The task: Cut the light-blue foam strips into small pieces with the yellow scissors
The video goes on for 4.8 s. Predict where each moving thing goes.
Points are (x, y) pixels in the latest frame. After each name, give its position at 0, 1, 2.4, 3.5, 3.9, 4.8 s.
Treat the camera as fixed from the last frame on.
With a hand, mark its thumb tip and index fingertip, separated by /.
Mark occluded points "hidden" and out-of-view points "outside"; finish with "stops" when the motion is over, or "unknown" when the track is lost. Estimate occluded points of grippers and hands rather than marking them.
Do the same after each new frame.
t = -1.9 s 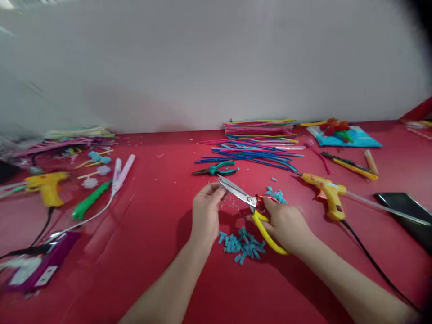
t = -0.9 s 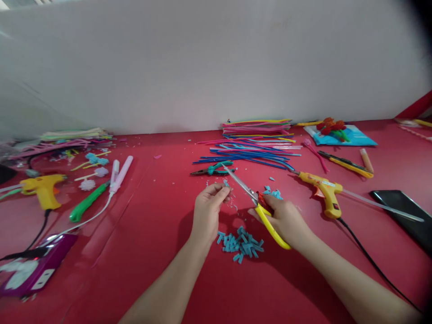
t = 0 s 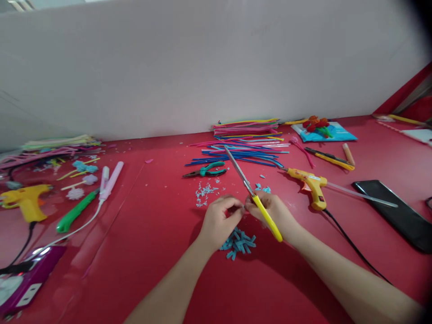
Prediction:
yellow-handled scissors: (252, 192) (248, 189) (249, 189) (253, 191) (249, 195) (239, 199)
small light-blue foam piece: hidden hidden (240, 216) (242, 207) (243, 208) (213, 181)
left hand: (220, 209)/(222, 211) (203, 200)/(204, 194) (212, 215)/(213, 216) (211, 201)/(211, 206) (219, 210)/(220, 210) (191, 189)/(190, 184)
right hand: (226, 208)/(227, 208) (235, 198)/(238, 196) (232, 201)/(236, 203) (227, 209)/(231, 208) (225, 210)/(228, 208) (218, 212)/(229, 209)

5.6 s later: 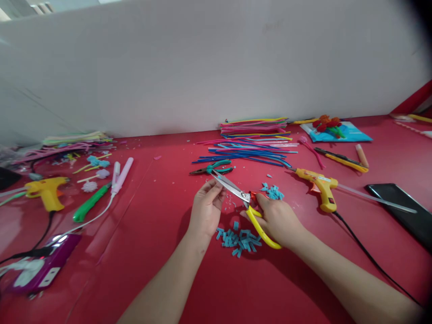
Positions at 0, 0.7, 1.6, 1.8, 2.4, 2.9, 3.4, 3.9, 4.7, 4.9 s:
yellow-handled scissors: (246, 198) (246, 198) (264, 189) (262, 190) (247, 196) (247, 196) (247, 197) (247, 197) (265, 187) (264, 189)
small light-blue foam piece: (220, 180) (221, 179) (253, 208) (252, 207) (221, 181) (219, 180) (219, 181) (220, 182) (251, 205) (252, 205)
left hand: (198, 186)/(197, 182) (198, 184)/(197, 182) (230, 209)/(231, 209) (230, 209)/(229, 209) (200, 187)/(199, 185) (198, 187)/(198, 185) (199, 185)/(199, 183) (198, 186)/(199, 183) (227, 205)/(229, 206) (227, 206)/(228, 207)
right hand: (224, 211)/(236, 209) (224, 210)/(237, 210) (229, 203)/(235, 204) (229, 201)/(235, 205) (225, 210)/(237, 206) (225, 210)/(238, 206) (225, 211)/(239, 208) (225, 211)/(239, 207) (231, 201)/(233, 204) (229, 203)/(232, 204)

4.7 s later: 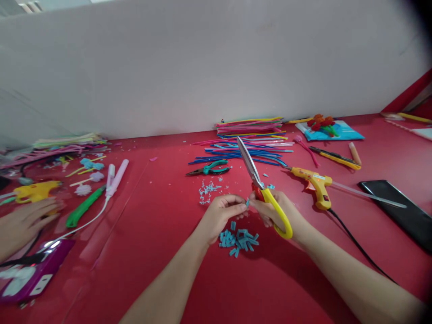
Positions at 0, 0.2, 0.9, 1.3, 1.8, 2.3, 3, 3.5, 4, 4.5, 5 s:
yellow-handled scissors: (261, 185) (260, 187) (249, 195) (242, 196) (242, 196) (242, 196) (252, 193) (262, 186) (258, 188) (251, 190) (243, 196)
small light-blue foam piece: (247, 204) (248, 203) (226, 185) (216, 181) (215, 181) (216, 182) (236, 192) (244, 202) (247, 208) (236, 193) (215, 182)
left hand: (223, 205)/(226, 206) (223, 205)/(225, 206) (205, 192)/(202, 189) (195, 187)/(193, 186) (194, 187)/(193, 185) (194, 187)/(193, 183) (212, 196)/(212, 194) (220, 205)/(220, 207) (228, 211)/(227, 210) (214, 198)/(212, 195) (194, 188)/(193, 186)
right hand: (227, 200)/(229, 203) (226, 203)/(229, 204) (224, 208)/(235, 206) (220, 213)/(233, 208) (222, 210)/(234, 206) (223, 209)/(235, 207) (225, 203)/(233, 206) (229, 201)/(236, 204) (228, 205)/(229, 205) (226, 203)/(235, 205) (222, 209)/(236, 205)

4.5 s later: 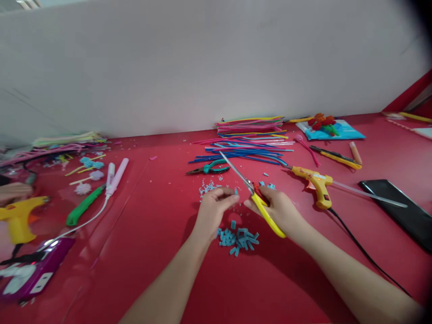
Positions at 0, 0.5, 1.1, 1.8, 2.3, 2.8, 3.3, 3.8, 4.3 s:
yellow-handled scissors: (251, 189) (243, 195) (242, 196) (243, 196) (249, 195) (270, 182) (259, 189) (246, 194) (244, 194)
small light-blue foam piece: (236, 192) (215, 181) (214, 181) (215, 182) (224, 183) (250, 207) (249, 205) (222, 182) (216, 181)
left hand: (214, 197)/(212, 194) (194, 187)/(193, 185) (194, 187)/(194, 184) (194, 186)/(193, 186) (201, 188)/(202, 186) (226, 207)/(227, 210) (227, 208)/(227, 207) (199, 187)/(197, 185) (195, 186)/(194, 183)
right hand: (226, 203)/(235, 204) (222, 209)/(236, 204) (221, 209)/(235, 205) (223, 209)/(235, 206) (226, 204)/(236, 207) (232, 194)/(239, 200) (230, 204)/(233, 204) (224, 207)/(236, 204) (223, 207)/(236, 204)

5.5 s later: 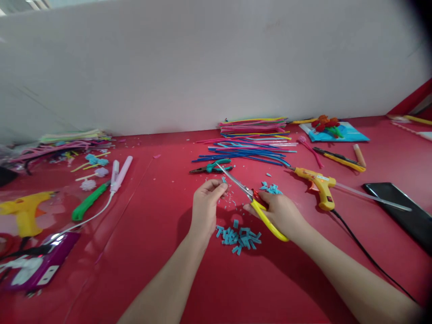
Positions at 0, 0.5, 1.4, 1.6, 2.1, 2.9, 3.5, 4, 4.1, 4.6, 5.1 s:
yellow-handled scissors: (251, 196) (261, 189) (272, 182) (268, 184) (267, 187) (247, 199) (247, 198) (265, 184) (265, 185) (273, 177) (273, 174)
small light-blue foam piece: (224, 181) (250, 205) (250, 200) (252, 203) (253, 207) (221, 180) (221, 180) (246, 196) (250, 202) hidden hidden
left hand: (202, 185)/(201, 185) (228, 207)/(230, 208) (226, 200)/(226, 202) (228, 204)/(229, 206) (229, 206)/(229, 206) (200, 184)/(198, 181) (199, 183)/(199, 181) (221, 198)/(222, 198) (226, 203)/(228, 203) (213, 191)/(214, 199) (209, 215)/(211, 217)
right hand: (227, 204)/(239, 209) (230, 202)/(234, 203) (234, 194)/(234, 200) (232, 196)/(233, 201) (231, 199)/(234, 203) (225, 208)/(237, 210) (225, 208)/(238, 210) (231, 197)/(233, 199) (231, 199)/(233, 201) (257, 186)/(260, 192) (252, 185)/(256, 188)

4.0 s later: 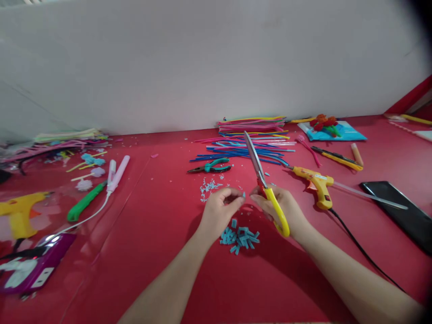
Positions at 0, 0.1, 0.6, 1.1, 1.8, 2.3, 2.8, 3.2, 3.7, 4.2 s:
yellow-handled scissors: (263, 184) (263, 185) (272, 176) (271, 173) (256, 188) (256, 190) (254, 191) (246, 194) stops
small light-blue foam piece: (234, 223) (234, 223) (234, 223) (234, 223) (244, 211) (250, 211) (242, 195) (218, 178) stops
left hand: (219, 198)/(220, 198) (224, 203)/(226, 203) (211, 191)/(212, 199) (207, 215)/(210, 217) (219, 207)/(219, 210) (224, 207)/(226, 207) (219, 198)/(218, 197) (197, 182)/(197, 180) stops
right hand: (229, 197)/(231, 199) (229, 198)/(231, 201) (255, 185)/(258, 192) (250, 184)/(254, 187) (230, 204)/(230, 207) (232, 207)/(232, 208) (226, 205)/(235, 207) (222, 208)/(236, 205) stops

